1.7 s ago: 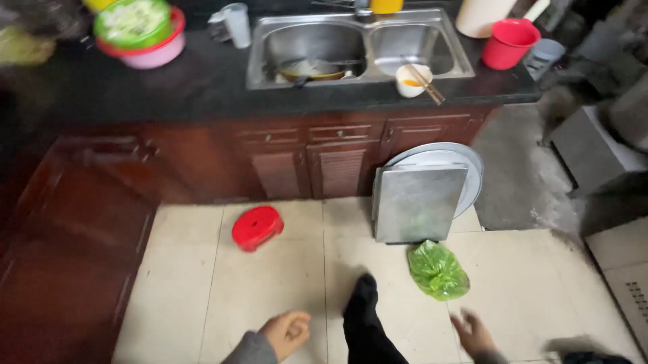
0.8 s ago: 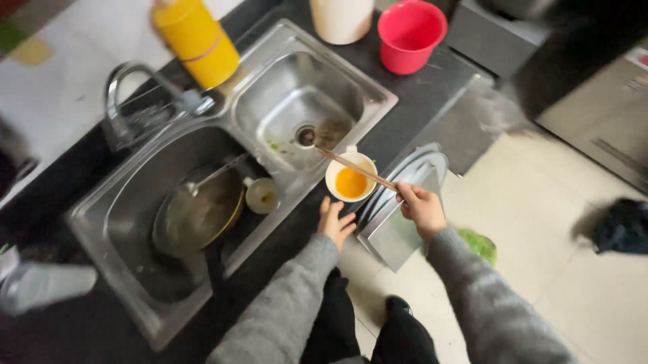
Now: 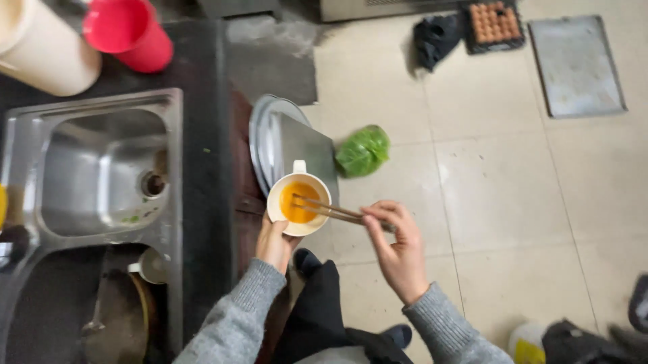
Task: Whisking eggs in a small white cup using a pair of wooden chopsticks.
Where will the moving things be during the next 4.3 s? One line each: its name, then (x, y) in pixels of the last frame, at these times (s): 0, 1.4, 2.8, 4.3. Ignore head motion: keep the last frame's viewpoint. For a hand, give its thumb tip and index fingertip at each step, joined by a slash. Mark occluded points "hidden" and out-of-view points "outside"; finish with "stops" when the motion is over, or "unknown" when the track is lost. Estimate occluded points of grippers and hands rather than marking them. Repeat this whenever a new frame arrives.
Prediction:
small white cup: (299, 203) outside outside (595, 339)
pair of wooden chopsticks: (339, 212) outside outside outside
left hand: (287, 224)/(279, 201) outside outside (552, 333)/(533, 309)
right hand: (368, 219)/(362, 210) outside outside outside

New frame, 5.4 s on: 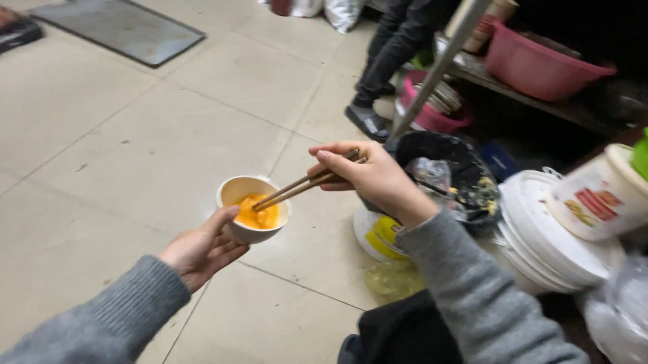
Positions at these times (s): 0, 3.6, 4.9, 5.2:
small white cup: (252, 208) hidden (341, 228) (337, 224)
right hand: (317, 155)/(309, 151) (395, 329)/(363, 285) (407, 334)/(378, 296) (377, 311)/(366, 300)

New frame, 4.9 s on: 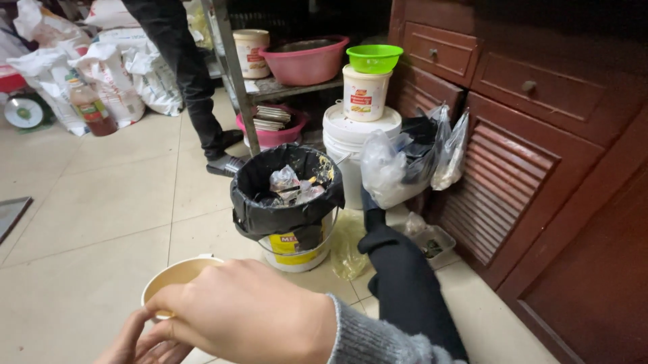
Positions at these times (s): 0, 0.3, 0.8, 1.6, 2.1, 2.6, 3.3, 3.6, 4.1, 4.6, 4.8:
small white cup: (182, 280) (176, 280) (171, 285) (129, 341) (109, 337) (103, 326) (113, 335) (126, 332) (126, 336) (120, 337) (114, 337)
pair of wooden chopsticks: hidden hidden hidden (138, 323) (154, 252) (159, 257) (169, 264) (179, 255) (176, 267) (160, 267) (160, 273)
left hand: (156, 305)/(190, 319) (150, 304)/(192, 308) (154, 306)/(189, 316) (81, 358)/(129, 348) (79, 361)/(103, 354) (86, 350)/(96, 344) (93, 361)/(105, 356) (104, 356)/(109, 355) (108, 359)/(114, 353) (102, 362)/(102, 360) (97, 362)/(93, 363)
right hand: (158, 327)/(158, 315) (149, 327)/(165, 324) (147, 349)/(123, 330) (111, 330)/(95, 322) (135, 224)/(131, 235) (152, 227)/(143, 237) (163, 240)/(152, 248) (174, 236)/(162, 244) (173, 255)/(164, 262) (154, 262)/(143, 267) (160, 262)/(147, 266)

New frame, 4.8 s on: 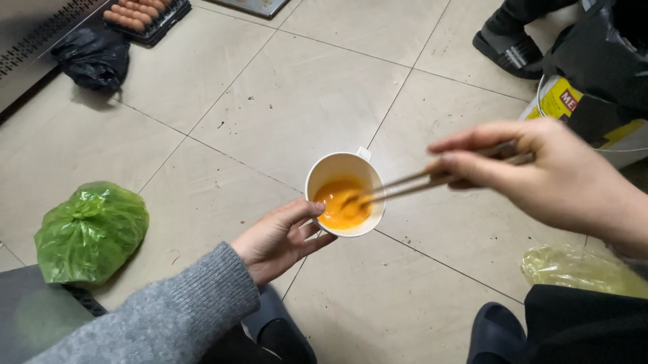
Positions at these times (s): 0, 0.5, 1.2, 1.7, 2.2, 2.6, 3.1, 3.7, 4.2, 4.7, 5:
small white cup: (345, 194) (327, 200) (332, 202) (334, 203) (332, 204) (331, 204) (331, 206) (330, 206) (331, 204) (349, 208) (348, 212)
pair of wooden chopsticks: (437, 177) (424, 169) (429, 177) (436, 173) (428, 181) (423, 184) (411, 211) (413, 198) (399, 203) (420, 196) (442, 195)
left hand: (324, 209)/(320, 204) (306, 215)/(304, 209) (309, 217)/(305, 215) (310, 218)/(313, 211) (309, 219)/(311, 211) (308, 219)/(305, 216) (308, 221)/(308, 213) (308, 221)/(312, 211) (309, 220)/(317, 208) (324, 223)/(331, 212) (322, 227)/(333, 215)
right hand: (450, 166)/(425, 153) (434, 162)/(411, 156) (434, 169)/(411, 154) (440, 172)/(418, 153) (432, 180)/(405, 166) (432, 182)/(410, 169) (421, 198)/(400, 201) (413, 192)/(388, 194) (405, 202)/(376, 188) (426, 190)/(395, 175) (449, 176)/(422, 158)

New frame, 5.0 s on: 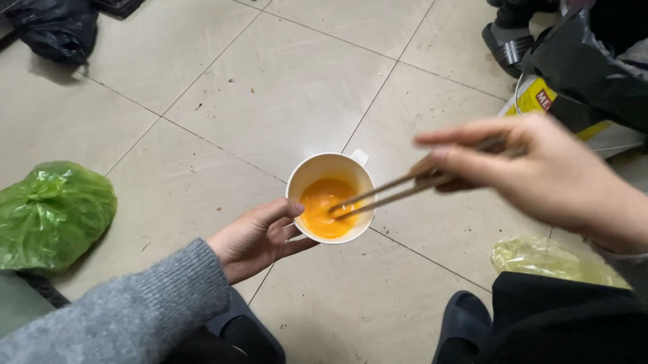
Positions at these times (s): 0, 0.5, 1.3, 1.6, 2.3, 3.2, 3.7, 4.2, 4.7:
small white cup: (330, 197) (330, 194) (324, 190) (325, 191) (325, 192) (323, 185) (269, 172) (310, 156) (302, 126)
pair of wooden chopsticks: (425, 181) (440, 152) (436, 164) (436, 156) (418, 179) (407, 153) (364, 170) (389, 132) (343, 68)
left hand: (304, 212)/(315, 200) (303, 207)/(316, 193) (298, 204)/(307, 190) (299, 203)/(299, 198) (302, 206)/(297, 206) (292, 195)/(309, 197) (239, 181)/(268, 191) (288, 166)/(296, 168) (292, 134)/(301, 129)
right hand: (434, 162)/(407, 144) (450, 127)/(426, 121) (455, 136)/(427, 136) (456, 131)/(434, 128) (431, 157)/(405, 152) (420, 117)/(402, 116) (384, 119)/(346, 123) (437, 63)/(404, 76) outside/(337, 18)

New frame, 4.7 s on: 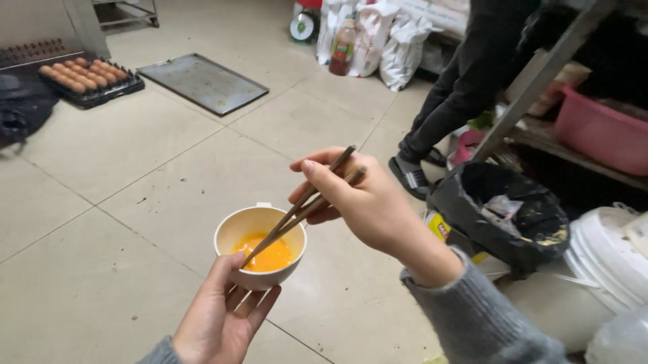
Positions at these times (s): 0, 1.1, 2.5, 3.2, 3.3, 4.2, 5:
small white cup: (260, 246) (274, 242) (302, 270) (286, 275) (288, 276) (308, 288) (323, 285)
pair of wooden chopsticks: (301, 210) (355, 236) (371, 238) (335, 265) (349, 259) (366, 250) (377, 248)
left hand: (252, 254)/(258, 247) (252, 259)/(259, 249) (281, 288)/(288, 273) (266, 293)/(269, 288) (267, 294)/(271, 286) (275, 303)/(293, 293) (292, 305)/(310, 287)
right hand: (312, 170)/(299, 176) (370, 217)/(360, 220) (385, 219)/(379, 221) (342, 241)/(325, 239) (356, 230)/(341, 230) (344, 237)/(323, 234) (358, 229)/(341, 230)

